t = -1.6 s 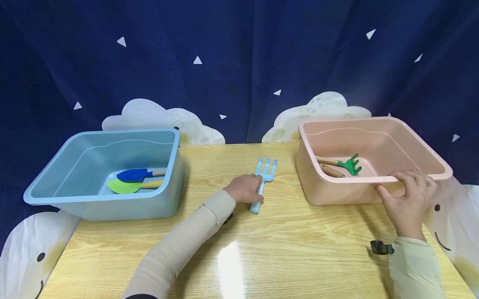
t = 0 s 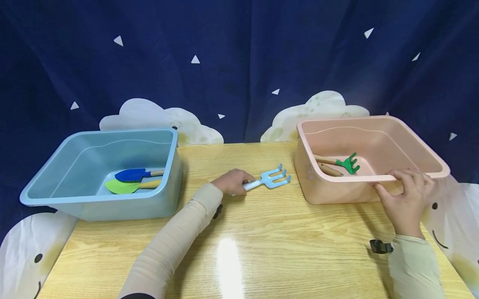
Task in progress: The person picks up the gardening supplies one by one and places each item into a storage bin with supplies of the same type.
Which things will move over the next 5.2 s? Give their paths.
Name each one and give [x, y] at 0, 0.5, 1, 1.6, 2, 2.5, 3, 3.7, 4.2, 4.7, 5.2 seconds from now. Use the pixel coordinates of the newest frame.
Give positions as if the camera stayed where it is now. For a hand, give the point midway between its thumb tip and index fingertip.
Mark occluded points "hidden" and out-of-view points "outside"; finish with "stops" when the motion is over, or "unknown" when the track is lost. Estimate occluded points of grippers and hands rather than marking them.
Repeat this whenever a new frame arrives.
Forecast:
light blue hand rake: [261, 182] [262, 182] [262, 183] [263, 183] [263, 183] [263, 182] [263, 183] [265, 182] [263, 179] [257, 159] [250, 142]
left hand: [253, 187] [253, 189] [254, 189] [252, 192] [253, 187] [255, 189] [256, 190] [257, 188] [255, 185] [248, 167] [244, 153]

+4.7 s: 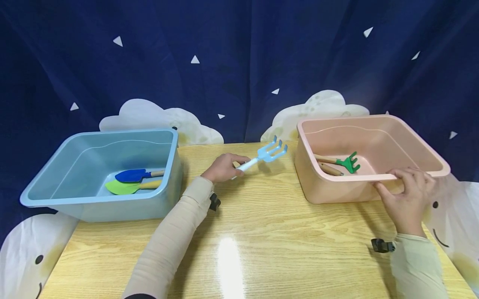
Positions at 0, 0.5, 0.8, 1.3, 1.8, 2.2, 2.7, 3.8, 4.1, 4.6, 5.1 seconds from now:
light blue hand rake: [257, 159] [250, 142] [254, 137] [269, 125] [285, 119] [294, 125] [310, 128] [347, 132] [346, 136] [360, 138] [367, 146]
left hand: [249, 167] [244, 153] [247, 148] [258, 137] [271, 131] [278, 135] [294, 135] [329, 139] [327, 142] [338, 143] [345, 151]

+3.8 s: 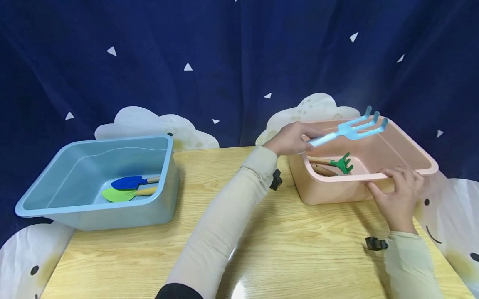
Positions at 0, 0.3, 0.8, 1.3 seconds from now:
light blue hand rake: [338, 134] [337, 137] [350, 139] [357, 146]
left hand: [320, 141] [319, 144] [329, 144] [336, 152]

